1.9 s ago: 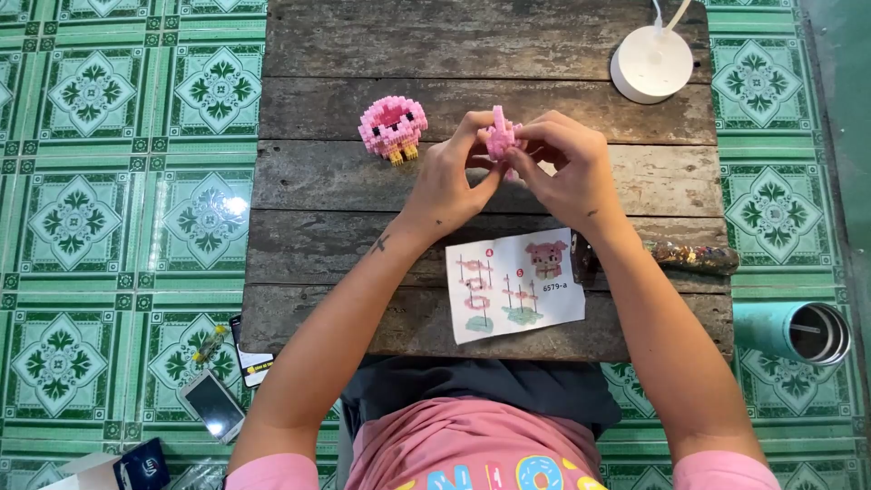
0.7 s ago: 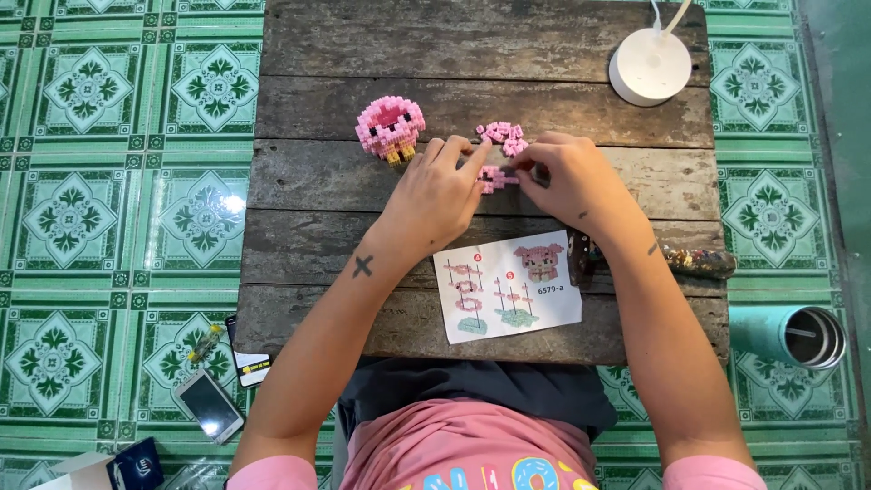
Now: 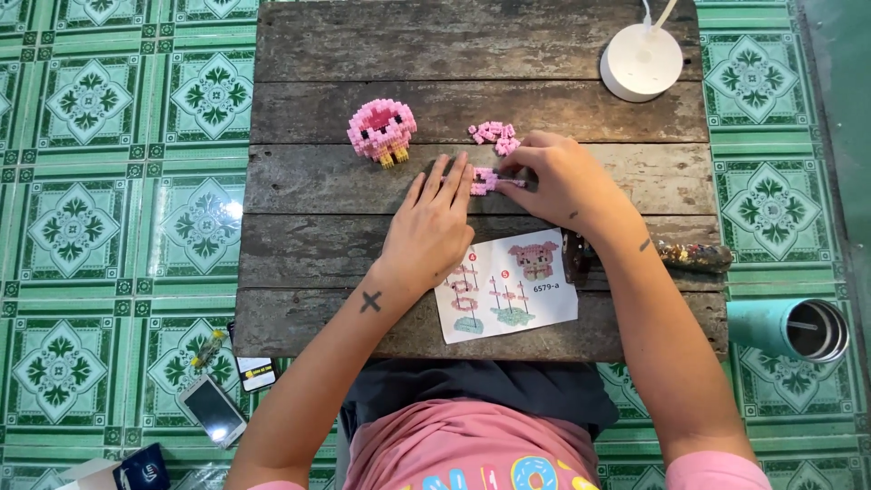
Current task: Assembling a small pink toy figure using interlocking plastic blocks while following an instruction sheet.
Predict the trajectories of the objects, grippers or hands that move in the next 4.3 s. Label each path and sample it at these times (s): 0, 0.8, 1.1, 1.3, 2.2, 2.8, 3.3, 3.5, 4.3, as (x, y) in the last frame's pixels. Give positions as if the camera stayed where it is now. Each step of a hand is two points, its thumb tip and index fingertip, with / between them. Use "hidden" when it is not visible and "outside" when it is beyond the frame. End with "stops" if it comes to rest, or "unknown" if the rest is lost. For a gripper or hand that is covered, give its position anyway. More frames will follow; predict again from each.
pink block pig figure: (382, 131) (382, 131) (394, 131) (422, 141) (468, 165) (466, 167) (467, 166) (467, 167) (468, 148)
long flat pink block assembly: (486, 181) (473, 180) (476, 181) (489, 155) (469, 149) (467, 151) (468, 150) (467, 151) (471, 161)
left hand: (462, 223)/(470, 167) (400, 141)/(372, 94) (401, 146)/(383, 100) (427, 168)/(412, 108) (446, 165)/(449, 148) (440, 159)/(446, 148) (443, 157)/(447, 150) (448, 155)/(446, 150) (464, 160)/(463, 121)
right hand: (504, 189)/(506, 171) (496, 191)/(497, 188) (499, 192)/(502, 187) (508, 170)/(516, 163) (497, 157)/(493, 158) (500, 152)/(492, 158) (498, 158)/(489, 161) (492, 167)/(492, 159) (486, 160)/(491, 165)

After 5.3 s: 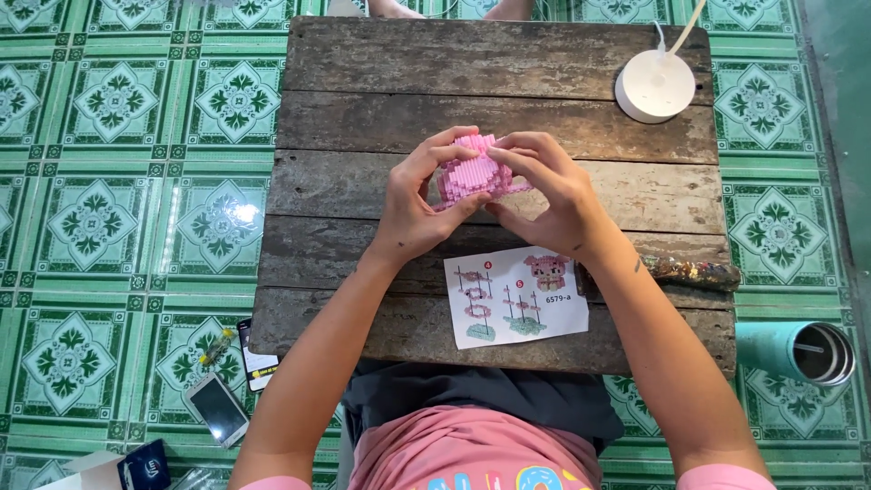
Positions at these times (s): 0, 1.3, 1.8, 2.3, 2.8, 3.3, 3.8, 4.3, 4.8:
pink block pig figure: (472, 169) (486, 165) (482, 159) (479, 168) (472, 170) (452, 160) (410, 150) stops
long flat pink block assembly: (479, 197) (489, 192) (489, 180) (477, 158) (475, 157) (498, 138) (503, 148) (507, 166) (491, 168)
left hand: (491, 198)/(477, 155) (489, 204)/(493, 150) (493, 199)/(482, 139) (482, 175)/(471, 144) (492, 190)/(471, 152) (481, 184)/(451, 147) (424, 151)/(398, 105) (517, 164)/(525, 150) (501, 164)/(510, 146)
right hand: (490, 199)/(486, 152) (495, 193)/(499, 149) (493, 177)/(502, 137) (516, 161)/(512, 149) (510, 154)/(509, 156) (544, 135)/(538, 136) (540, 142)/(531, 146) (539, 139)/(533, 130) (534, 164)/(531, 158)

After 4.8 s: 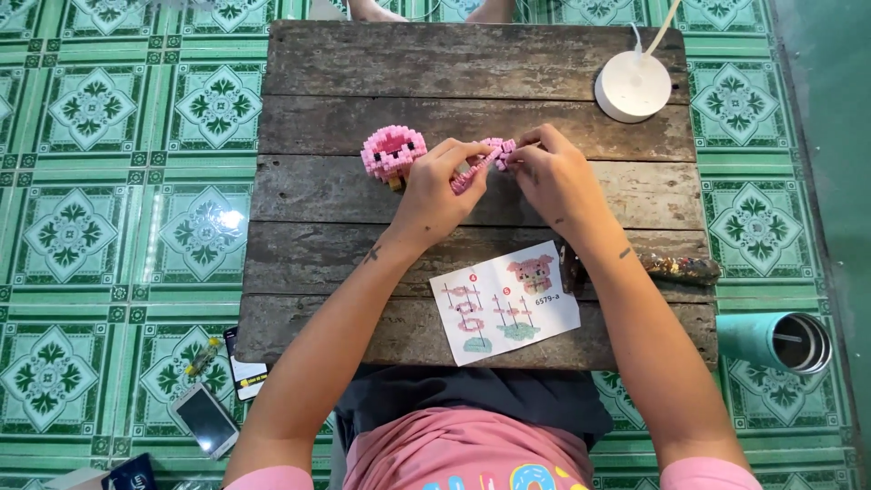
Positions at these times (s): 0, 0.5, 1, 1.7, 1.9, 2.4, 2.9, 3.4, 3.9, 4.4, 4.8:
long flat pink block assembly: (475, 170) (490, 152) (493, 158) (488, 165) (485, 175) (484, 179) (485, 180) (486, 177) (479, 149) (483, 142) (480, 137)
left hand: (484, 166)/(492, 148) (480, 155)/(491, 146) (492, 163)/(498, 147) (497, 164)/(492, 149) (498, 164)/(493, 147) (498, 172)/(494, 152) (495, 171)/(494, 153) (501, 173)/(499, 152) (487, 158)/(484, 121) (481, 156)/(483, 108) (475, 152)/(473, 107)
right hand: (517, 166)/(515, 159) (506, 152)/(503, 137) (500, 149)/(504, 139) (498, 155)/(504, 142) (496, 156)/(502, 145) (493, 162)/(497, 148) (499, 164)/(497, 148) (497, 162)/(500, 146) (512, 168)/(510, 158) (509, 187)/(507, 173) (504, 176)/(509, 166)

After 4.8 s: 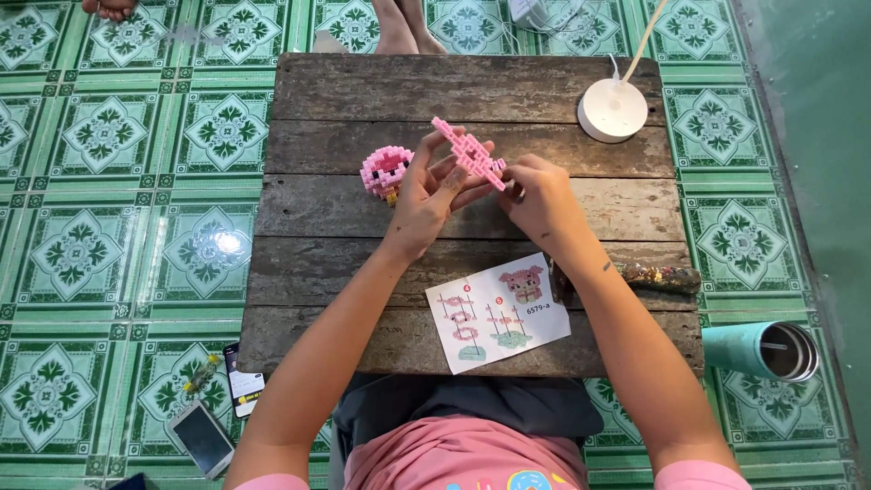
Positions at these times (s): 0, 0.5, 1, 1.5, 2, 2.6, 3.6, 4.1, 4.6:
pink block pig figure: (386, 171) (386, 171) (386, 171) (386, 171) (386, 171) (449, 192) stops
long flat pink block assembly: (471, 154) (460, 148) (463, 152) (467, 157) (467, 164) (463, 167) (451, 177) (452, 173) (470, 173)
left hand: (466, 167)/(464, 127) (454, 162)/(448, 129) (460, 167)/(452, 135) (462, 167)/(459, 144) (409, 154)/(408, 102) (438, 166)/(450, 171) (438, 173)/(445, 163) (435, 168)/(442, 149) (462, 178)/(461, 174)
right hand: (496, 191)/(500, 182) (500, 165)/(501, 165) (496, 167)/(493, 169) (496, 163)/(499, 155) (498, 164)/(502, 164) (489, 173)/(494, 175) (479, 182)/(476, 183) (482, 177)/(481, 179) (494, 173)/(523, 114)

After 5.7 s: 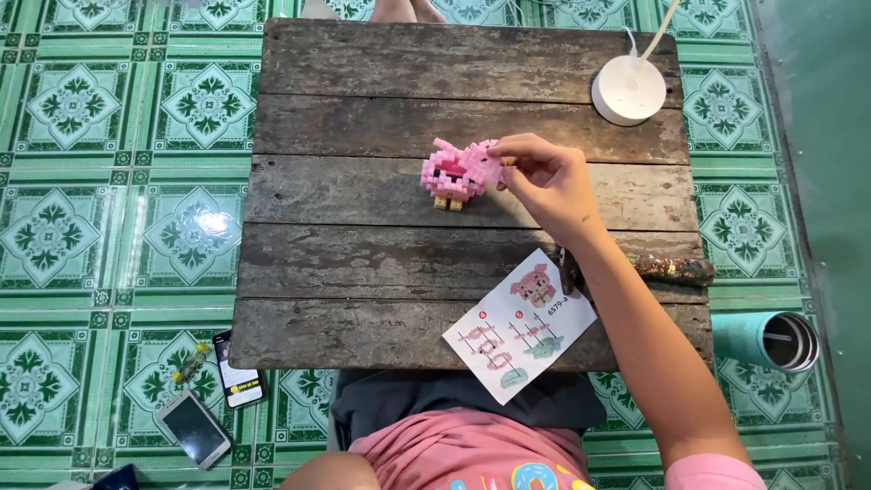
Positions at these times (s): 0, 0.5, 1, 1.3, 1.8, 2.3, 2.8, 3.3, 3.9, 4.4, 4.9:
pink block pig figure: (452, 180) (452, 180) (452, 180) (452, 180) (452, 177) (454, 178) (467, 163) (476, 166) (482, 165) (471, 178) (475, 179)
long flat pink block assembly: (478, 162) (471, 158) (455, 163) (456, 159) (454, 159) (455, 160) (470, 187) (476, 193) (485, 185) (473, 154) (477, 150)
right hand: (503, 172)/(490, 153) (488, 169)/(485, 159) (475, 177)/(470, 171) (478, 171)/(469, 170) (480, 174)/(472, 176) (475, 184)/(469, 172) (477, 186)/(478, 138) (479, 196)/(487, 154) (486, 193)/(490, 144) (498, 171)/(510, 115) (487, 178)/(501, 137)

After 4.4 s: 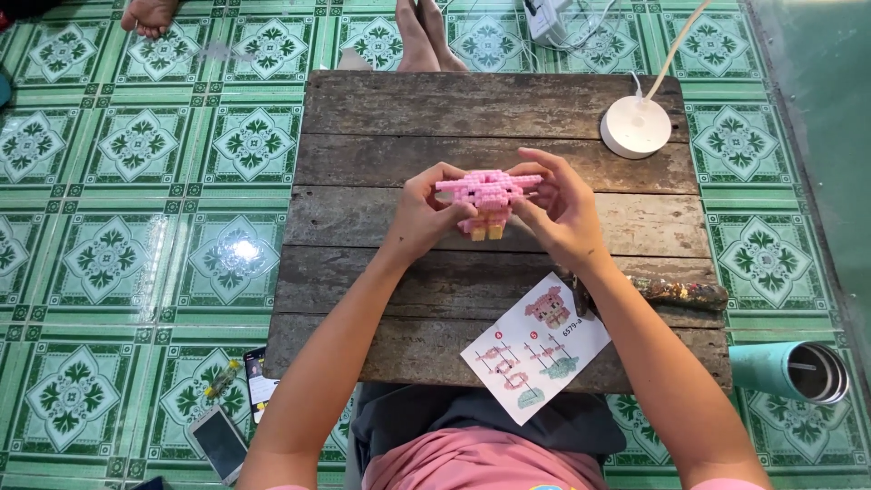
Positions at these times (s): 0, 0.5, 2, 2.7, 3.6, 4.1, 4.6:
pink block pig figure: (486, 206) (488, 205) (498, 195) (501, 205) (424, 192) (398, 181) (398, 181)
long flat pink block assembly: (487, 184) (490, 179) (502, 171) (499, 178) (429, 178) (395, 170) (395, 170)
paper instruction sheet: (532, 348) (532, 348) (532, 348) (532, 348) (532, 348) (532, 348) (514, 317)
hammer with mottled handle: (649, 290) (649, 290) (649, 290) (649, 290) (649, 290) (642, 299) (634, 313)
left hand: (480, 206)/(470, 177) (438, 170)/(471, 168) (466, 195)/(469, 170) (482, 205)/(487, 178) (414, 211)/(411, 192) (494, 328)/(493, 297) (486, 335)/(498, 313)
right hand: (510, 199)/(521, 149) (500, 205)/(512, 168) (514, 202)/(531, 162) (496, 226)/(499, 170) (556, 307)/(546, 253) (560, 339)/(566, 284) (600, 314)/(566, 309)

